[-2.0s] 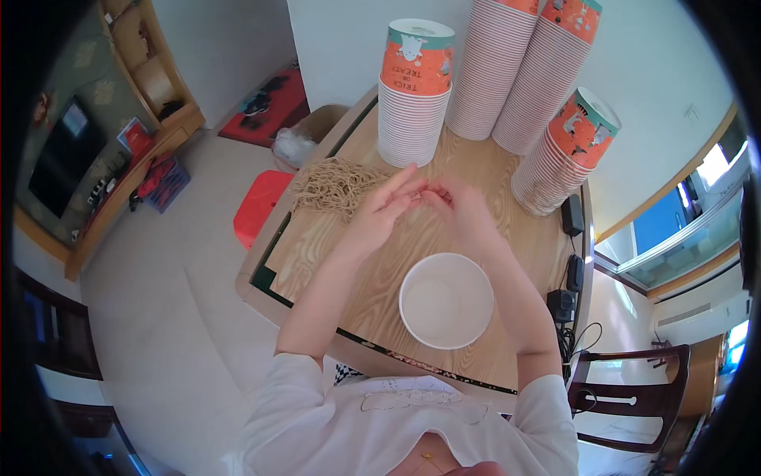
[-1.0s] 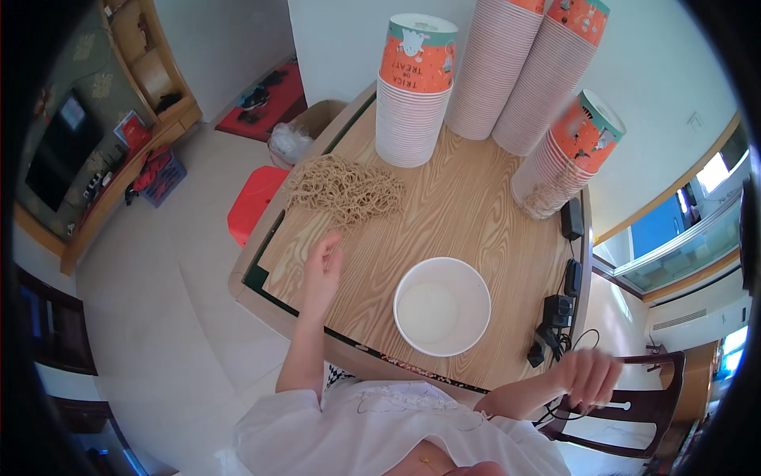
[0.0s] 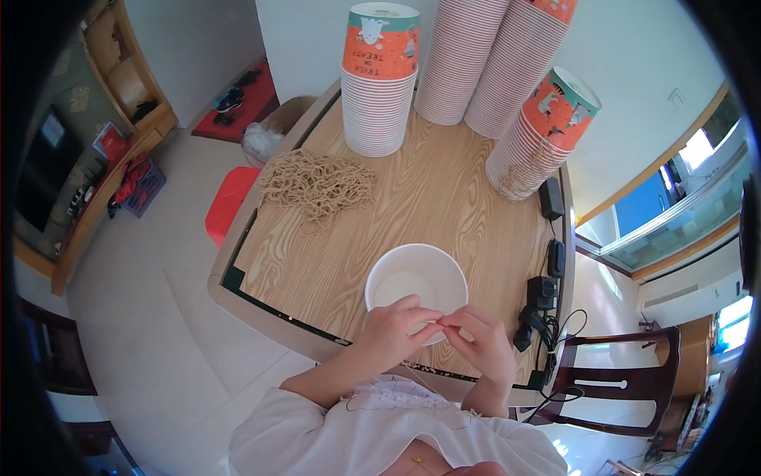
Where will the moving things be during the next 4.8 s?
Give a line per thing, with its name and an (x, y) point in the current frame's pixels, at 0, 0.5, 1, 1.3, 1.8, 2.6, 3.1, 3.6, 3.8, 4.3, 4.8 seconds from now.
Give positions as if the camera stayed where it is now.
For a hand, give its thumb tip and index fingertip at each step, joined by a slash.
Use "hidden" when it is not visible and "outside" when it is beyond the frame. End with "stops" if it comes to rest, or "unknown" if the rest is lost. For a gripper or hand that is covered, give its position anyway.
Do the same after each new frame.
orange paper bucket with white inside: (416, 283) (416, 283) (416, 283) (416, 283) (416, 283) (419, 295) (417, 296) (417, 296) (417, 295) (415, 294) (421, 327)
piece of jute twine: (438, 321) (444, 306) (449, 300) (448, 298) (410, 353) (408, 314) (408, 316) (406, 319) (406, 318) (447, 264) (444, 278)
left hand: (438, 329)/(438, 316) (445, 313)/(448, 287) (443, 303)/(438, 302) (443, 304)/(440, 301) (446, 284)/(441, 281) (443, 273)/(439, 269) (446, 273)/(443, 269) (445, 271)/(442, 268) (444, 271)/(441, 268) (444, 270)/(442, 267) (427, 282)/(424, 277)
right hand: (449, 330)/(448, 323) (451, 312)/(451, 304) (457, 303)/(461, 295) (456, 305)/(460, 299) (476, 280)/(475, 273) (459, 277)/(457, 266) (457, 277)/(454, 266) (457, 276)/(453, 266) (455, 274)/(452, 263) (454, 269)/(450, 266) (454, 276)/(453, 276)

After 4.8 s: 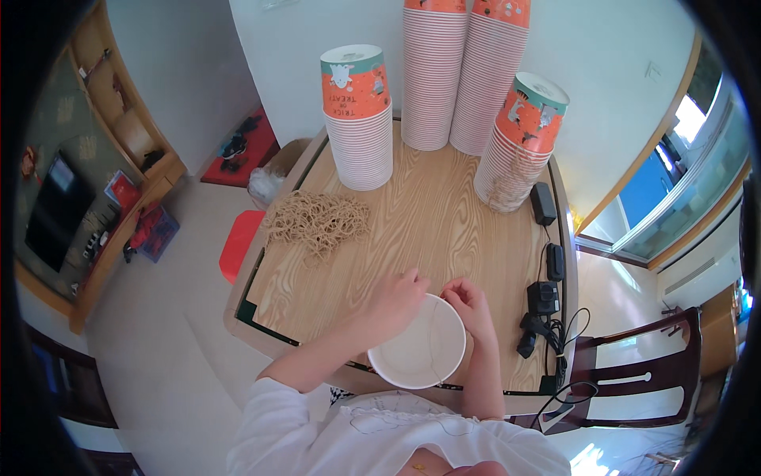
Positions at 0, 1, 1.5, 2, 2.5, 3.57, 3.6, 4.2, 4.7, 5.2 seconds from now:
orange paper bucket with white inside: (416, 342) (412, 348) (427, 363) (431, 363) (432, 370) (431, 372) (431, 373) (433, 367) (434, 364) (430, 362)
piece of jute twine: (438, 295) (427, 303) (443, 308) (439, 310) (441, 317) (436, 319) (436, 320) (433, 319) (437, 314) (440, 313)
left hand: (420, 299)/(417, 296) (341, 220)/(337, 206) (443, 316)/(442, 307) (438, 306)/(443, 309) (440, 312)/(442, 315) (433, 316)/(431, 318) (433, 316)/(431, 318) (414, 320)/(414, 317) (433, 315)/(433, 316) (430, 318)/(437, 313)
right hand: (448, 292)/(446, 292) (440, 306)/(440, 301) (449, 307)/(447, 303) (443, 298)/(442, 298) (445, 296)/(441, 302) (440, 309)/(441, 314) (440, 309)/(441, 315) (442, 302)/(443, 307) (439, 305)/(439, 308) (434, 306)/(436, 308)

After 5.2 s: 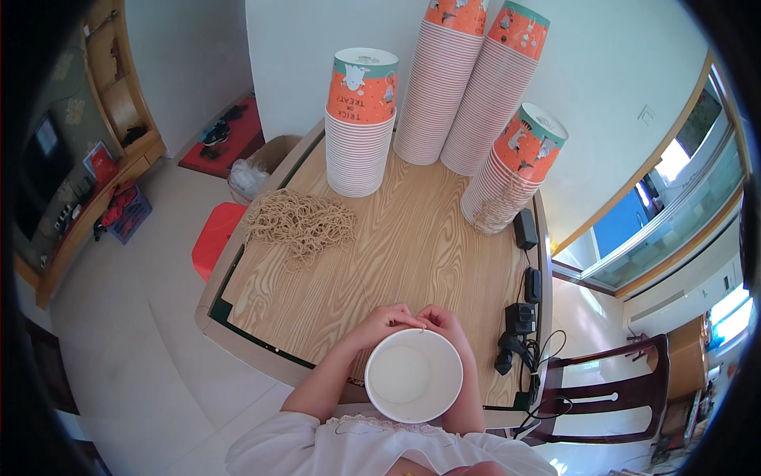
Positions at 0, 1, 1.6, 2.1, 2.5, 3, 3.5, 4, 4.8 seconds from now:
left hand: (414, 332)/(421, 327) (412, 322)/(413, 324) (411, 323)/(411, 325) (414, 323)/(413, 328) (414, 319)/(411, 323) (413, 320)/(409, 326) (413, 321)/(410, 325) (412, 320)/(408, 324) (406, 316)/(406, 321)

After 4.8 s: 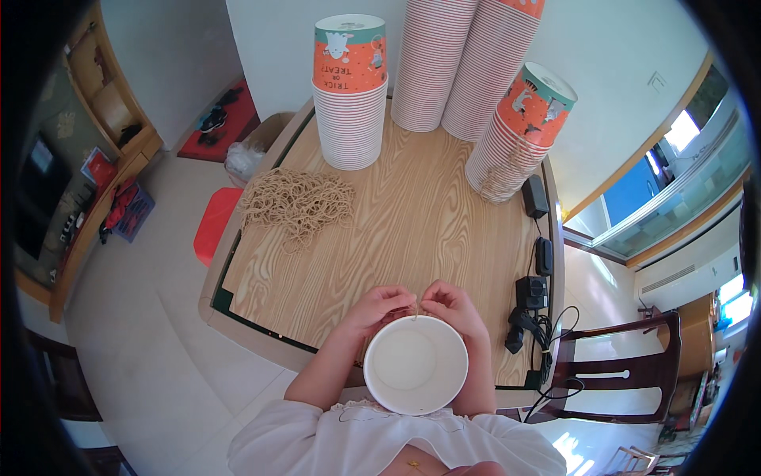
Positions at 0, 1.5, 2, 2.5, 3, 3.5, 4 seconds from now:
right hand: (423, 304)/(426, 303) (425, 309)/(426, 309) (421, 311)/(424, 305) (419, 314)/(419, 306) (421, 314)/(421, 309) (424, 310)/(425, 305) (417, 318)/(411, 312)

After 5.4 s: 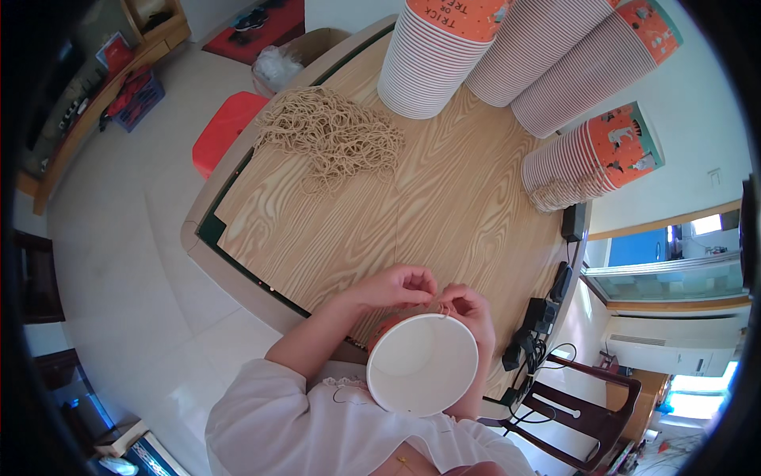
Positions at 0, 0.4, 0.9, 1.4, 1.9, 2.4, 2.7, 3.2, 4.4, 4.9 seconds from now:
right hand: (438, 308)/(442, 306) (438, 307)/(442, 305) (438, 307)/(443, 303) (440, 305)/(444, 304) (439, 303)/(445, 298) (440, 303)/(447, 297) (440, 303)/(447, 297) (432, 295)/(438, 288) (443, 311)/(442, 304) (445, 314)/(442, 310)

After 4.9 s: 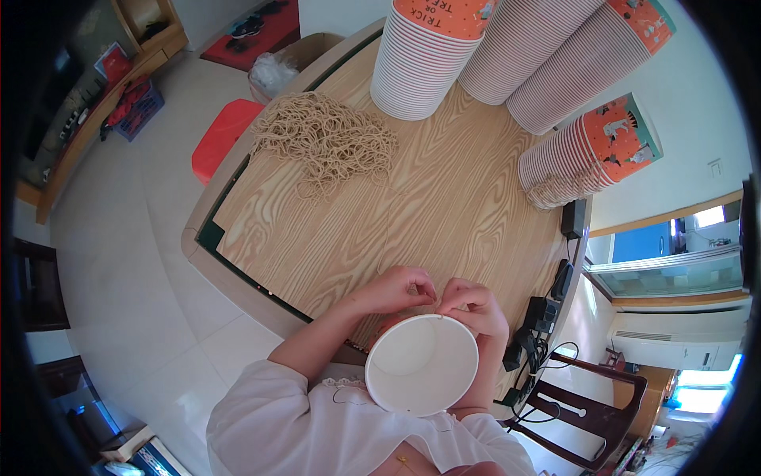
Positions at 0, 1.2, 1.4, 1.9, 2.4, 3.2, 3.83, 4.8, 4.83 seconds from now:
orange paper bucket with white inside: (422, 364) (450, 319) (458, 288) (447, 317) (412, 304) stops
piece of jute twine: (438, 308) (457, 272) (442, 298) (423, 353) (452, 328) (459, 335) (467, 325) (370, 317) (370, 315)
left hand: (429, 302)/(432, 298) (408, 272)/(419, 269) (396, 294)/(416, 286) (402, 326)/(412, 319) (446, 334)/(444, 330) (463, 348)/(486, 322) (458, 329)/(457, 324) (462, 322)/(461, 316) (458, 319)/(457, 314)
right hand: (442, 316)/(439, 312) (494, 299)/(494, 293) (498, 321)/(494, 316) (487, 293)/(496, 277) (450, 341)/(469, 318) (464, 339)/(470, 330) (472, 336)/(482, 329) (487, 315)/(483, 317) (489, 312)/(483, 313)

